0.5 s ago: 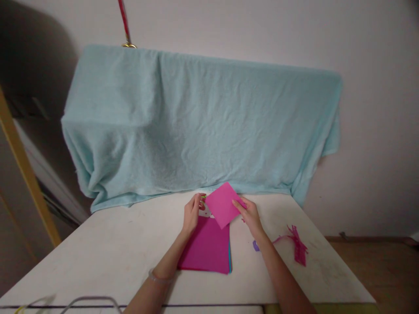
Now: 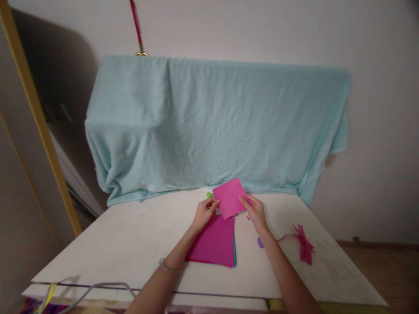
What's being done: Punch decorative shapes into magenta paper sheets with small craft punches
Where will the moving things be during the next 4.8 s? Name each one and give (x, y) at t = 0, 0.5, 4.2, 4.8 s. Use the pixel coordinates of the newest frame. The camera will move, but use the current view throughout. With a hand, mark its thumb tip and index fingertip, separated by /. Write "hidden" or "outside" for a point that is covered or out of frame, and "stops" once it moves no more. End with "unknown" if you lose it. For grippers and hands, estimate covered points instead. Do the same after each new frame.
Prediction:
magenta paper square: (230, 198) (228, 205) (223, 213) (216, 218)
left hand: (220, 201)/(219, 207) (214, 199)/(215, 206) (227, 297)/(239, 270) (195, 231)/(184, 216)
right hand: (242, 198)/(239, 197) (241, 200)/(239, 201) (233, 206)/(231, 207) (229, 208)/(228, 210)

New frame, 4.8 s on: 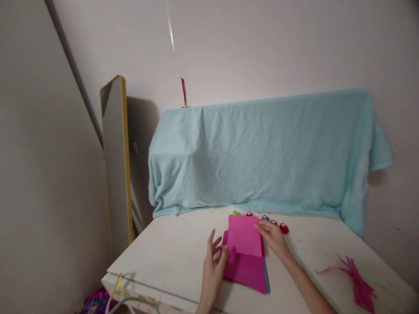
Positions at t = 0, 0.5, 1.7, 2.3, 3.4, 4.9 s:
magenta paper square: (244, 235) (253, 224) (258, 212) (250, 215) (227, 203) (239, 205)
purple craft punch: hidden hidden hidden hidden (295, 264) (255, 224)
left hand: (225, 244)/(214, 229) (235, 209)/(231, 203) (239, 213)/(245, 218) (251, 226)/(253, 239) (233, 213)/(235, 226) (243, 217)/(246, 230)
right hand: (257, 225)/(255, 228) (265, 220)/(263, 221) (272, 216)/(271, 219) (266, 217)/(266, 221) (287, 264)/(291, 260) (255, 229)/(257, 224)

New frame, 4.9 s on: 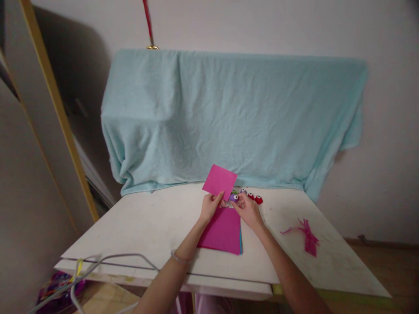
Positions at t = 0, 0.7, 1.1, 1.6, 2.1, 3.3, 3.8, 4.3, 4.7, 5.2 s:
left hand: (223, 193)/(225, 204) (224, 194)/(227, 203) (224, 193)/(227, 203) (224, 194)/(227, 204) (226, 195)/(227, 204) (228, 197)/(227, 205) stops
right hand: (234, 203)/(237, 198) (233, 203)/(236, 198) (233, 203)/(236, 198) (233, 203)/(234, 197) (233, 203)/(234, 195) (231, 203)/(230, 199) stops

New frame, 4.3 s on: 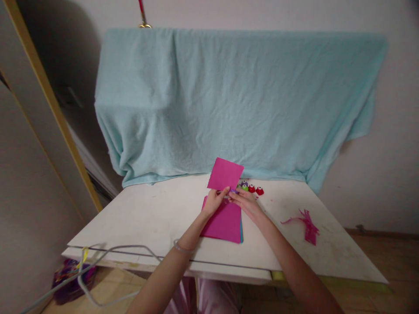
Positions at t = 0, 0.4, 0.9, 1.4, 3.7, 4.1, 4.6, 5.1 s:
right hand: (231, 195)/(229, 190) (231, 194)/(228, 190) (231, 194)/(229, 189) (230, 194)/(228, 191) (239, 186)/(237, 194) (238, 187)/(238, 195) unknown

